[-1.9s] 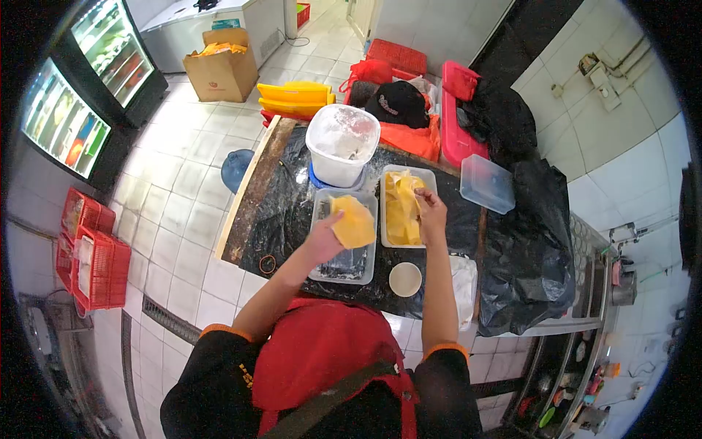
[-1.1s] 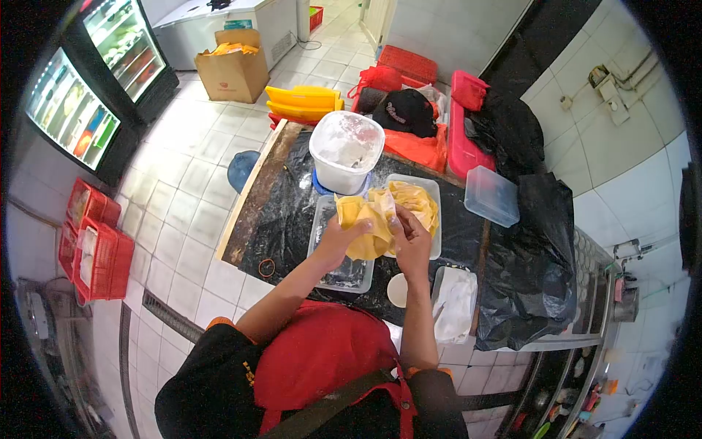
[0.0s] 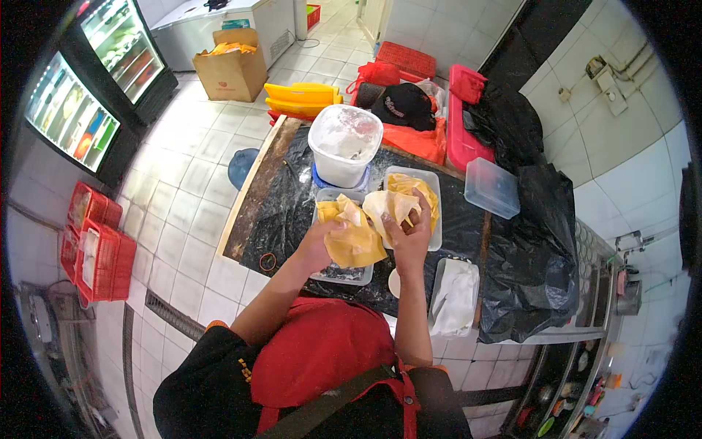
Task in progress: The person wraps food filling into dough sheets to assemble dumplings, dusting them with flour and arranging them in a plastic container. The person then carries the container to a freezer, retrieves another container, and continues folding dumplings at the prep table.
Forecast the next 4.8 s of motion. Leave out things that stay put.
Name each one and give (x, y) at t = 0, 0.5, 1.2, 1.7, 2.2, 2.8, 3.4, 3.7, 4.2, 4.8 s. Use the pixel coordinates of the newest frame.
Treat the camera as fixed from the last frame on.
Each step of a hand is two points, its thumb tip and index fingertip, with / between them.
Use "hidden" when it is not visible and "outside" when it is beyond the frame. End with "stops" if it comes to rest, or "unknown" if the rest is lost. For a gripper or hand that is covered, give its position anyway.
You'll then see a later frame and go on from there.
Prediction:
floury yellow dough sheet: (388, 211) (391, 220) (403, 212) (366, 208) hidden hidden hidden hidden hidden hidden
left hand: (345, 226)/(356, 212) (356, 224)/(358, 215) (333, 209)/(354, 206) (355, 224)/(357, 210) (345, 214)/(346, 212) (343, 208)/(356, 195) (332, 202)/(351, 198) (338, 204)/(363, 204) (336, 215)/(358, 212) (350, 221)/(358, 216)
right hand: (387, 214)/(408, 194) (394, 215)/(413, 202) (418, 214)/(419, 204) (361, 223)/(373, 201) (369, 226)/(372, 214) (377, 216)/(378, 206) (379, 238)/(379, 215) (369, 224)/(378, 208) (373, 237)/(374, 221) (364, 228)/(368, 220)

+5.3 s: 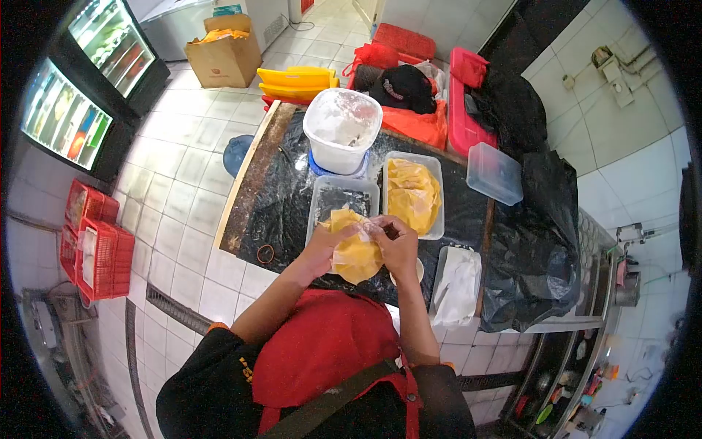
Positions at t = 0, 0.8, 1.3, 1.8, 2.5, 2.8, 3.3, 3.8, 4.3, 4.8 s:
stack of yellow dough sheets: (354, 249) (347, 253) (333, 255) (336, 264) (292, 258) (296, 250) (304, 242) (338, 239) (341, 238) (346, 251)
folded yellow dumpling: hidden hidden hidden (351, 246) (328, 207) (325, 205) (334, 195) stops
left hand: (354, 223)/(360, 221) (351, 235)/(352, 223) (339, 235)/(339, 227) (345, 236)/(350, 234) (287, 230)/(298, 230) (281, 218)/(299, 210) (284, 208)/(299, 189) (337, 225)/(339, 213) (332, 213)/(333, 209) (350, 231)/(348, 221)
right hand: (370, 227)/(372, 221) (387, 258)/(385, 240) (355, 246)/(356, 228) (361, 243)/(358, 226) (335, 195)/(333, 187) (331, 197)/(327, 191) (317, 223)/(315, 209) (351, 222)/(359, 212) (377, 243)/(385, 230) (386, 259)/(388, 245)

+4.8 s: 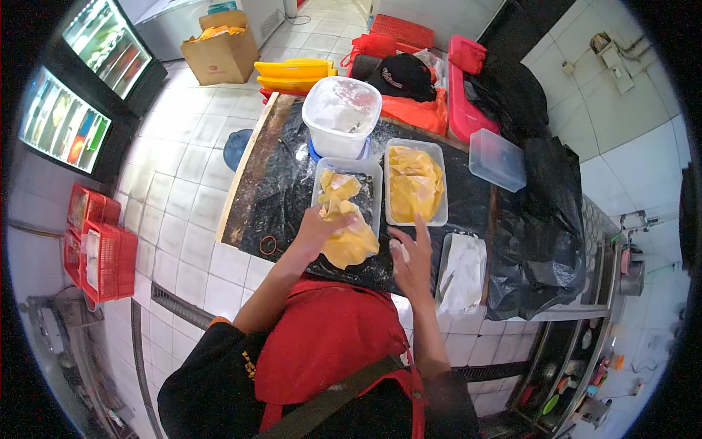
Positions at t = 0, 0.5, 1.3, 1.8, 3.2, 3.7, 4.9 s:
stack of yellow dough sheets: (349, 238) (336, 244) (316, 263) hidden (342, 221) (342, 217) (341, 249)
folded yellow dumpling: hidden hidden (335, 212) (335, 195) hidden (334, 188) (334, 188)
left hand: (353, 218)/(350, 208) (340, 220)/(341, 215) (323, 228)/(326, 232) (329, 217)/(324, 218) (341, 209)/(345, 188) (337, 200)/(338, 193) (350, 223)/(349, 221)
right hand: (390, 245)/(391, 231) (358, 231)/(360, 215) (339, 196)/(347, 185) (337, 185)/(345, 178) (354, 216)/(361, 198) (404, 250)/(416, 238) (363, 231)/(366, 217)

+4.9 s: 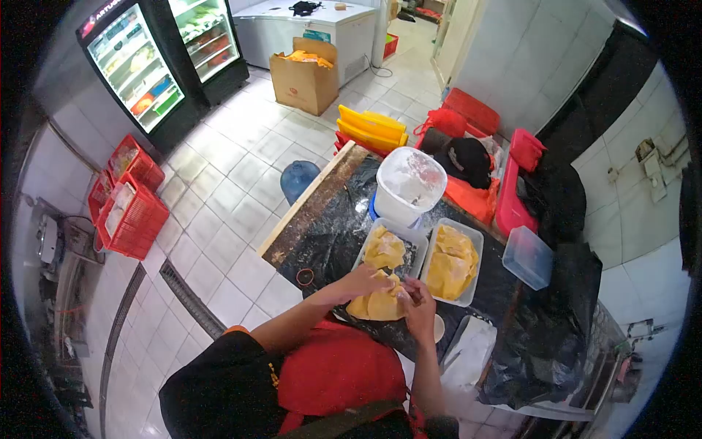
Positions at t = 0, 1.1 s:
stack of yellow dough sheets: (376, 302) (337, 288)
left hand: (393, 283)/(390, 280) (370, 270)/(366, 267)
right hand: (400, 292)/(406, 281) (378, 257)/(386, 248)

